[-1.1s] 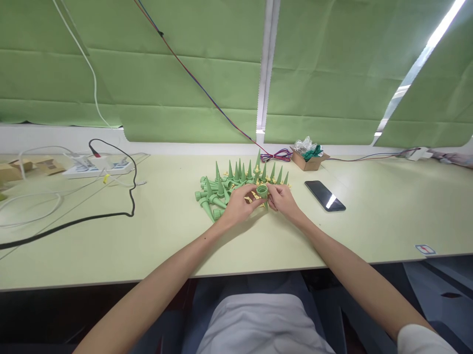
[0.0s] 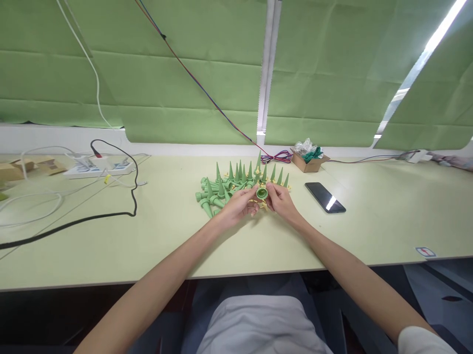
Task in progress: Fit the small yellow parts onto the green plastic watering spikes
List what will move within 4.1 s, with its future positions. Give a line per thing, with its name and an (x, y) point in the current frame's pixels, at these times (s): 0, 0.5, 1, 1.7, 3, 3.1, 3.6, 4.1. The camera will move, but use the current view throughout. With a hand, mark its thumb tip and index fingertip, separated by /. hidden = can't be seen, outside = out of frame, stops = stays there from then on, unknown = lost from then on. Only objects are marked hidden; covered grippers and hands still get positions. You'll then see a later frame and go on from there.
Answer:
left hand: (261, 185)/(258, 197) (264, 191)/(257, 195) (267, 195)/(260, 200) (267, 200)/(266, 196) (265, 191)/(258, 201) (266, 194)/(258, 200) (263, 196)/(263, 189) (258, 182)/(258, 196)

